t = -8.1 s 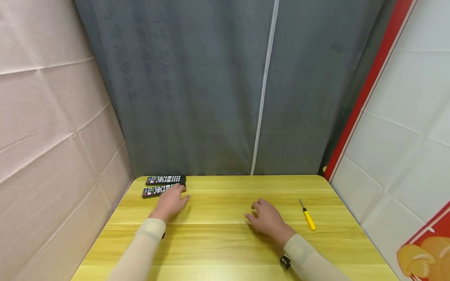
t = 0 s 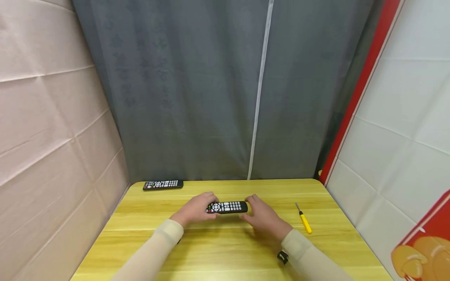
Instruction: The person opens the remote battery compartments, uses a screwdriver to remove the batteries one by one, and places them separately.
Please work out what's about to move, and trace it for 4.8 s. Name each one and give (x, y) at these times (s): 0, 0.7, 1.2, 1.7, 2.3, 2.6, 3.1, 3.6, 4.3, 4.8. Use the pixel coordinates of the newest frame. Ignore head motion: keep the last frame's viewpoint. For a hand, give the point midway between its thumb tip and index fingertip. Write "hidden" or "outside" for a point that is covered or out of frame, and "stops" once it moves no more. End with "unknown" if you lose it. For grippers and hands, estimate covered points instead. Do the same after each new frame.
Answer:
left hand: (218, 211) (225, 213) (227, 214) (227, 214) (227, 213) (228, 213) (225, 213) stops

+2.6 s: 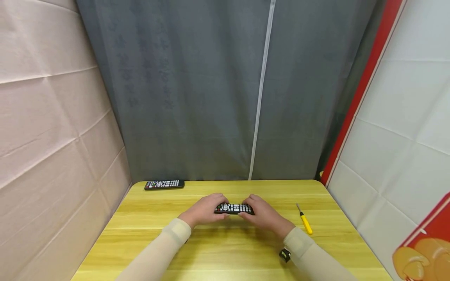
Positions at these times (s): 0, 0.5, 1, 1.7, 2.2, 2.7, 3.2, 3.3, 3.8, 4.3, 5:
left hand: (228, 213) (225, 213) (224, 214) (222, 214) (224, 214) (223, 215) (222, 217) (222, 218) (222, 220) stops

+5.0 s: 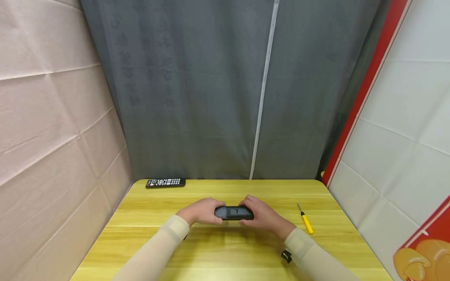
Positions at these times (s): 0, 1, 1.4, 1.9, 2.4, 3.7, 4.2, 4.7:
left hand: (221, 220) (229, 217) stops

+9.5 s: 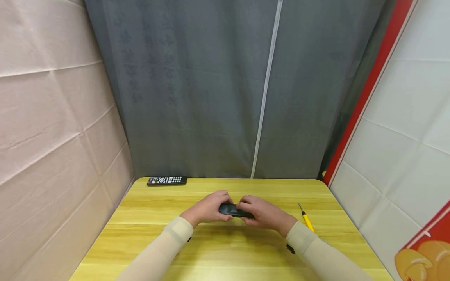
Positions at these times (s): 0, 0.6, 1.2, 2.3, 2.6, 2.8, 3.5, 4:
black battery cover: (245, 213) (246, 214) (246, 212) (245, 210) (245, 209) (245, 209) (246, 205) (250, 198)
right hand: (239, 218) (240, 219) (239, 216) (238, 214) (238, 213) (238, 213) (239, 207) (244, 200)

